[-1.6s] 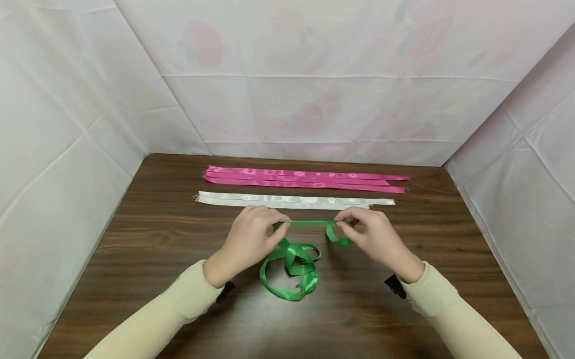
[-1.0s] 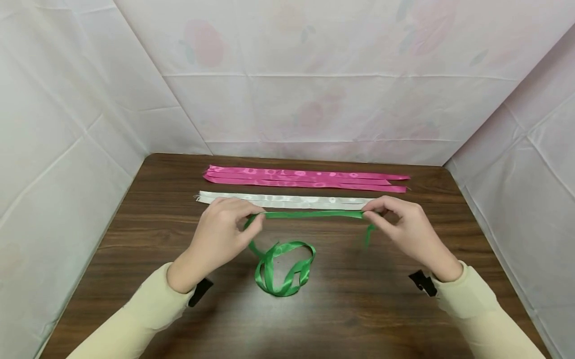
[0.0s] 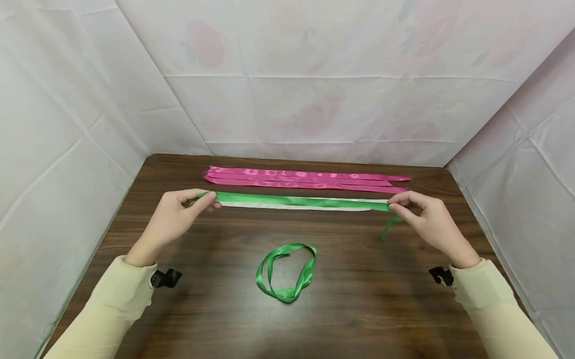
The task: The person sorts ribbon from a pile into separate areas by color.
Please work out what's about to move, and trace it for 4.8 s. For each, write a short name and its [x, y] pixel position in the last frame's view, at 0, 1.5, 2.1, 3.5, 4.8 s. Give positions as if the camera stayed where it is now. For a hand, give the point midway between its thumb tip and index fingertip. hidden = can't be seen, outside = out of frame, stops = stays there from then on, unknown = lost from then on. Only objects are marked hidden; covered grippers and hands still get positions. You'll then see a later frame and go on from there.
green satin ribbon: [298, 201] [293, 216] [295, 220] stops
left hand: [209, 202] [180, 208] [187, 215] [184, 215] [237, 237]
right hand: [384, 208] [387, 219] [384, 224] [391, 223] [348, 233]

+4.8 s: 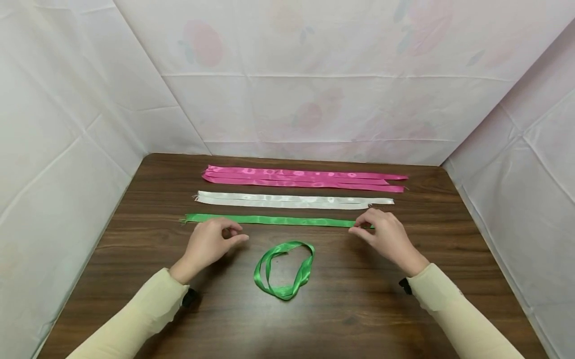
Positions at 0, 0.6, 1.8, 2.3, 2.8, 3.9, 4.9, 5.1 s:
green satin ribbon: [284, 270] [284, 270] [285, 262] [284, 247] [301, 227] [301, 222] [299, 226] [300, 227]
left hand: [236, 236] [253, 255] [250, 252] [238, 242] [221, 241] [191, 228] [173, 225] [173, 225]
right hand: [346, 232] [307, 247] [306, 243] [328, 232] [360, 223] [379, 217] [405, 223] [410, 226]

